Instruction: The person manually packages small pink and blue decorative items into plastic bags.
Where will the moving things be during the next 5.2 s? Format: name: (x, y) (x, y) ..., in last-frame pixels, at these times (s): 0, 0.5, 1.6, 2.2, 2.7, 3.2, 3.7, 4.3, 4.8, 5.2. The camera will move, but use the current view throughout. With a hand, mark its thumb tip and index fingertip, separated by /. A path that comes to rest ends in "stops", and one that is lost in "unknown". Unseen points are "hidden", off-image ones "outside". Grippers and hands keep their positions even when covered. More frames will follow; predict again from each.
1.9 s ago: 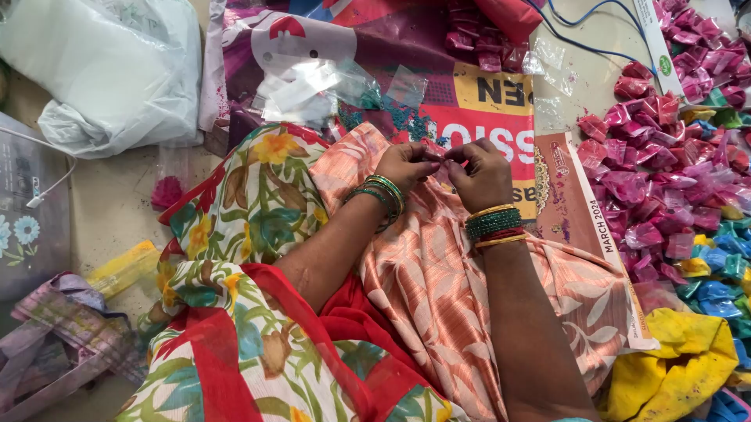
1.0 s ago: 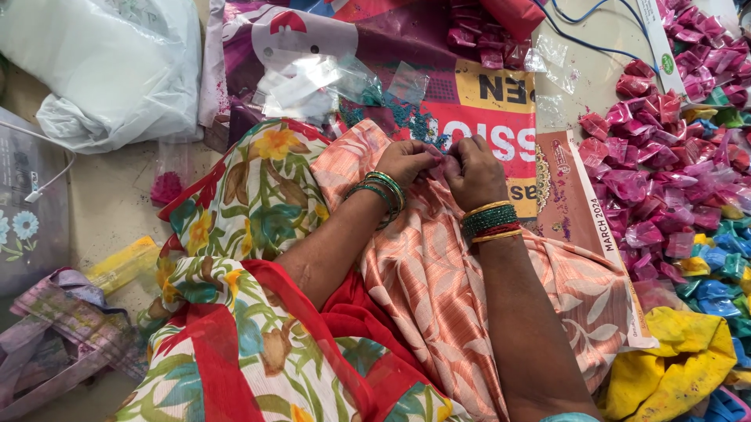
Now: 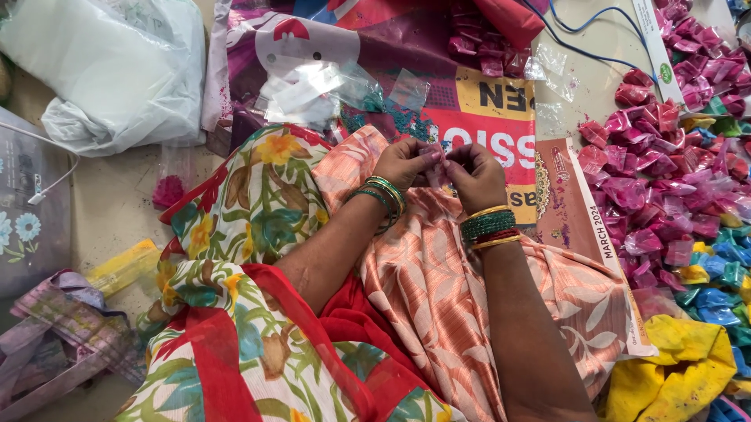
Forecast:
small metal spoon: hidden hidden hidden hidden hidden hidden hidden (461, 205) (467, 212) (478, 212)
left hand: (434, 151)/(436, 150) (426, 135)/(426, 150) (436, 158)/(441, 153) (432, 156)/(435, 159) (428, 155)/(432, 167) (433, 158)/(438, 171) (434, 155)/(438, 162) (438, 166)/(441, 162) (443, 169)/(447, 164) (437, 161)/(440, 160)
right hand: (446, 160)/(449, 157) (453, 157)/(450, 156) (471, 152)/(466, 161) (470, 151)/(480, 134) (444, 161)/(442, 153) (452, 146)/(457, 134) (459, 157)/(457, 160) (466, 151)/(463, 156) (469, 153)/(468, 158) (466, 166)/(464, 164)

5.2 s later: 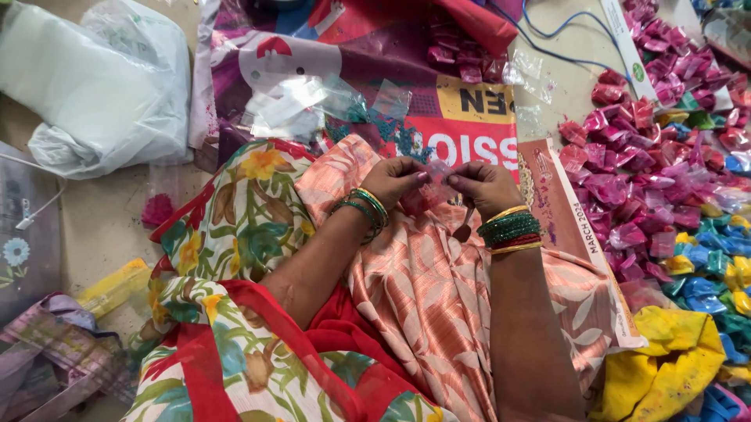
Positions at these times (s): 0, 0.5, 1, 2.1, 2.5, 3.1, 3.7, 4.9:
small clear plastic bag of pink-red powder: (427, 190) (435, 181) (420, 177) (431, 177) (431, 179) (425, 180) (438, 176) (436, 177)
left hand: (424, 175)/(427, 173) (425, 169)/(415, 162) (419, 168)/(423, 168) (425, 155)/(427, 154) (426, 170)/(429, 162) (424, 167)/(426, 158) (421, 168)/(415, 168) (430, 175)/(430, 163)
right hand: (453, 178)/(450, 177) (451, 175)/(451, 175) (421, 193)/(428, 180) (447, 163)/(444, 160) stops

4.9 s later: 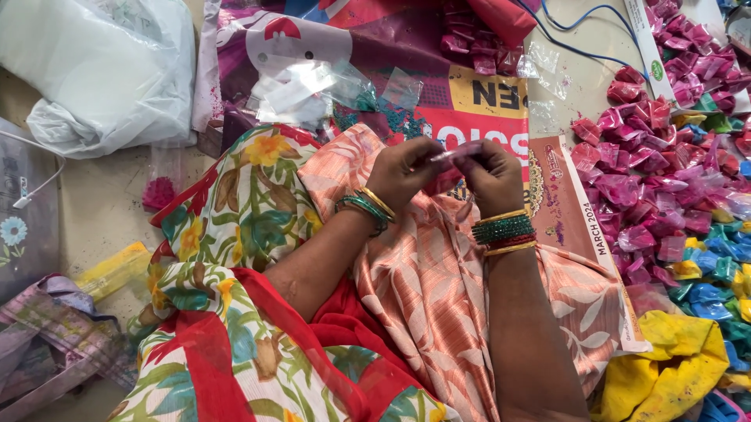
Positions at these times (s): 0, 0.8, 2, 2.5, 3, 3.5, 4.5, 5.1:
small clear plastic bag of pink-red powder: (447, 168) (440, 181) (435, 183) (436, 196) (427, 189) (430, 188) (437, 191) (432, 183)
left hand: (441, 165)/(441, 153) (434, 171)/(431, 166) (442, 167)/(436, 172) (449, 176)/(440, 165) (431, 179)/(426, 180) (437, 165)/(421, 174) (434, 184)/(421, 190) (429, 179)/(414, 180)
right hand: (458, 157)/(457, 155) (446, 163)/(445, 154) (447, 180)/(442, 158) (454, 171)/(451, 181) (442, 170)/(453, 165) (448, 181)/(450, 189) (445, 181)/(457, 177) (446, 186)/(433, 175)

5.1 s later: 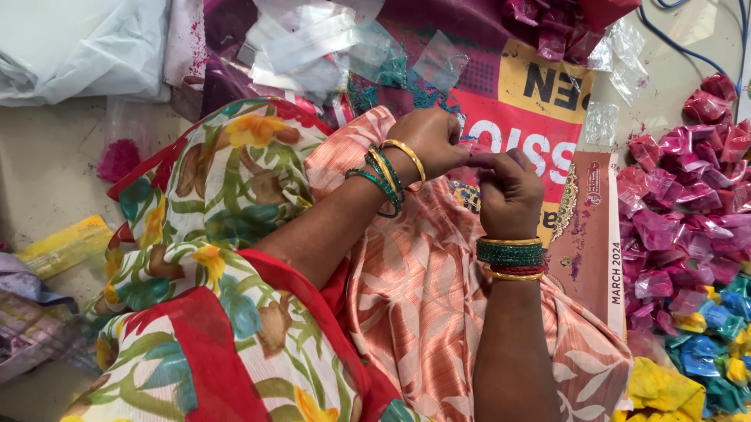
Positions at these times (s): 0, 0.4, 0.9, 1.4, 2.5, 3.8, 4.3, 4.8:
small clear plastic bag of pink-red powder: (468, 163) (469, 165) (480, 166) (483, 153) (475, 152) (482, 153) (478, 155) (475, 150)
left hand: (466, 154)/(446, 148) (461, 162)/(457, 153) (484, 118)/(464, 108) (472, 156)/(468, 127) (472, 157)/(463, 127) stops
right hand: (485, 173)/(474, 157) (477, 175)/(464, 166) (502, 176)/(498, 169) (519, 174)/(514, 161) (506, 185)/(491, 165) (519, 183)/(506, 166) (490, 173)/(493, 165) (487, 168)/(493, 158)

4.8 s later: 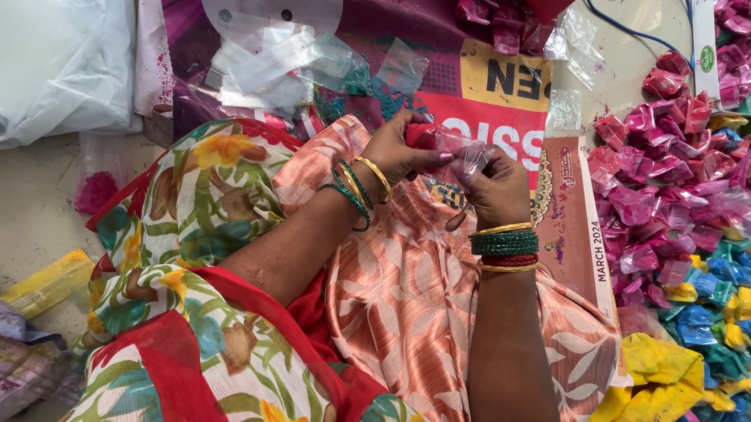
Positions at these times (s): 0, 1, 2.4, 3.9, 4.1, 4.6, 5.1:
small clear plastic bag of pink-red powder: (444, 148) (443, 147) (434, 125) (453, 142) (455, 149) (454, 150) (448, 151)
small metal spoon: (459, 218) (457, 217) (491, 232) (470, 222) (472, 226) (471, 225) hidden
left hand: (444, 155)/(432, 122) (447, 153)/(433, 123) (428, 119)/(416, 102) (449, 172)/(442, 114) (450, 167)/(444, 124) (450, 167)/(446, 134) (448, 164)/(445, 134)
right hand: (457, 163)/(461, 152) (456, 162)/(456, 156) (503, 168)/(498, 165) (491, 166)/(488, 158) (492, 164)/(482, 159) (478, 171)/(472, 158) (468, 176)/(467, 163)

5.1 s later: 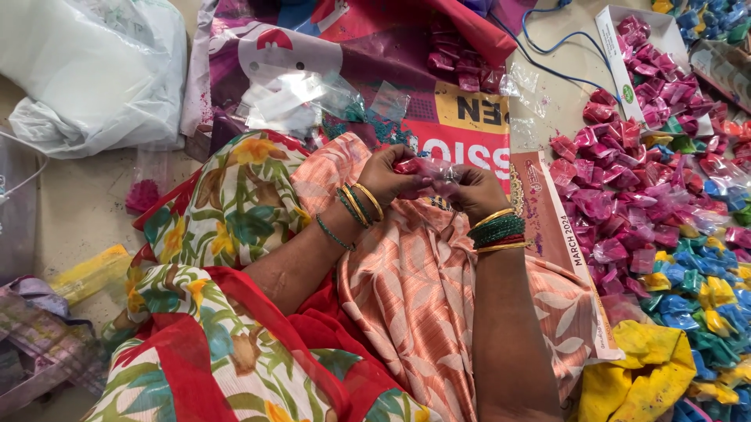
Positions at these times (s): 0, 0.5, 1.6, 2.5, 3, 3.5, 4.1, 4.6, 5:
small clear plastic bag of pink-red powder: (422, 170) (423, 169) (418, 166) (427, 181) (417, 191) (419, 189) (420, 185) (416, 188) (413, 185)
left hand: (424, 177)/(419, 160) (425, 177)/(417, 162) (423, 159)/(413, 155) (421, 174)/(430, 167) (416, 173)/(425, 162) (417, 173)/(421, 161) (418, 170)/(417, 160) (413, 172)/(412, 163) (409, 173)/(409, 164)
right hand: (439, 184)/(437, 178) (439, 178)/(437, 175) (437, 175)/(437, 172) (440, 174)/(436, 176) (437, 173)/(431, 175) (430, 180)/(428, 173) (429, 172)/(441, 156) (420, 178)/(426, 171) (413, 180)/(422, 173)

